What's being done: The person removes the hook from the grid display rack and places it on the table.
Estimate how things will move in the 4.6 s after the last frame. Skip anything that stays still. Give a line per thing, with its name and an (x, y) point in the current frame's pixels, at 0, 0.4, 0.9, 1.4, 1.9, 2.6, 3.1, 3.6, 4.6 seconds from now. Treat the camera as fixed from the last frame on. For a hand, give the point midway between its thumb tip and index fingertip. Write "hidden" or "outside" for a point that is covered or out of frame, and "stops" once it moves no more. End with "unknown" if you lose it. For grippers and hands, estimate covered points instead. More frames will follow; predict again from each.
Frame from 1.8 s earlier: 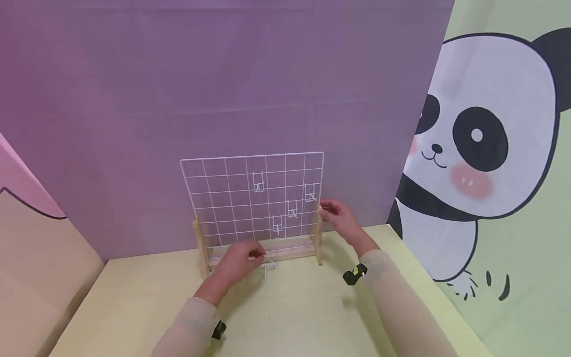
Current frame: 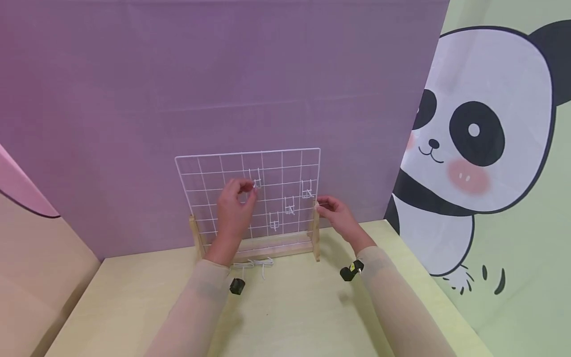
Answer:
white wire hook: (255, 181) (257, 181) (256, 179) (254, 177) (251, 185) (251, 202) (252, 216) (252, 226) (259, 237)
left hand: (249, 187) (249, 187) (247, 185) (246, 182) (242, 189) (243, 206) (242, 219) (242, 228) (249, 240)

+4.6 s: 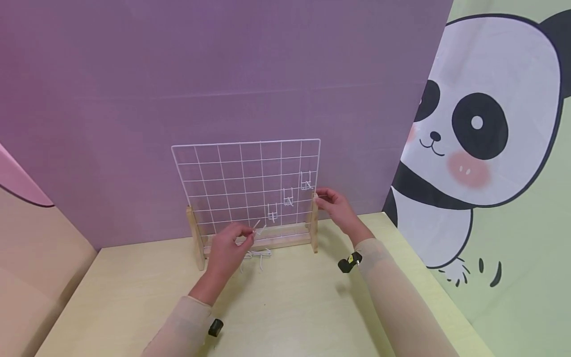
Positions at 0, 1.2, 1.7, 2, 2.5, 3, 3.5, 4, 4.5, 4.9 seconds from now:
white wire hook: (257, 229) (277, 239) (280, 242) (282, 244) (281, 249) (280, 251) (282, 252) (284, 250) (283, 250) (280, 252)
left hand: (247, 232) (266, 241) (270, 244) (271, 245) (270, 248) (270, 249) (273, 252) (273, 255) stops

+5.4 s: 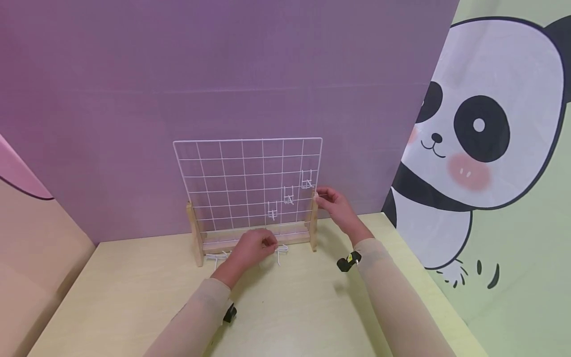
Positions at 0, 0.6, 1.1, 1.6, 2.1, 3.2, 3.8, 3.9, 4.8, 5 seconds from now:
white wire hook: (273, 212) (273, 212) (273, 212) (273, 212) (273, 211) (271, 208) (271, 208) (272, 208) (283, 214) (286, 215)
left hand: (269, 245) (267, 225) (266, 221) (268, 219) (268, 218) (264, 209) (262, 208) (262, 208) (271, 217) (273, 218)

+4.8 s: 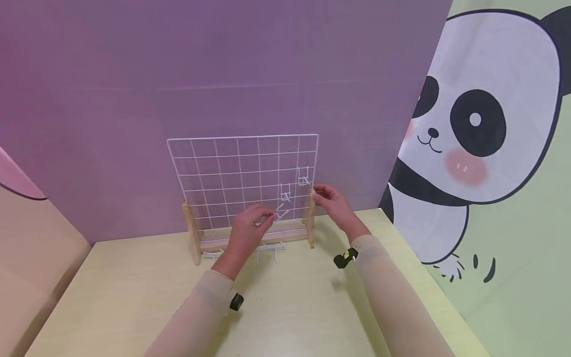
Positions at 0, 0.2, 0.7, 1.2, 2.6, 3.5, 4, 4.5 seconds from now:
white wire hook: (280, 212) (283, 213) (288, 217) (292, 221) (299, 236) (301, 242) stops
left hand: (268, 215) (270, 216) (276, 219) (281, 224) (288, 238) (290, 245) stops

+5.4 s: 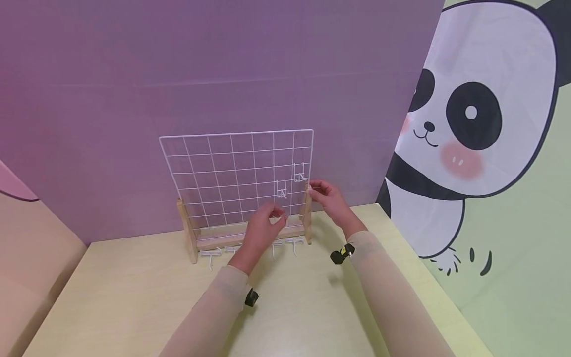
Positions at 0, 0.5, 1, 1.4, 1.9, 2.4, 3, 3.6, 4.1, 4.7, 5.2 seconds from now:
white wire hook: (282, 191) (282, 191) (282, 191) (281, 190) (280, 188) (283, 186) (282, 186) (271, 192) (257, 204) (240, 220) (230, 231)
left hand: (278, 214) (276, 199) (280, 199) (279, 197) (277, 194) (275, 189) (273, 188) (263, 195) (248, 207) (229, 225) (218, 235)

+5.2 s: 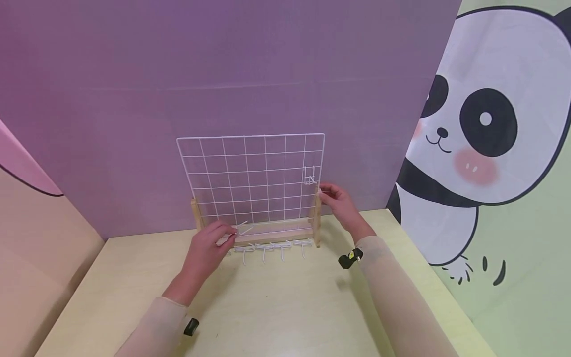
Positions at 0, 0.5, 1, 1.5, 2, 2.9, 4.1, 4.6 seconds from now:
white wire hook: (240, 231) (233, 240) (232, 248) (233, 254) (235, 260) stops
left hand: (229, 234) (224, 242) (222, 250) (222, 258) (223, 261) (224, 264) (234, 256) (267, 221)

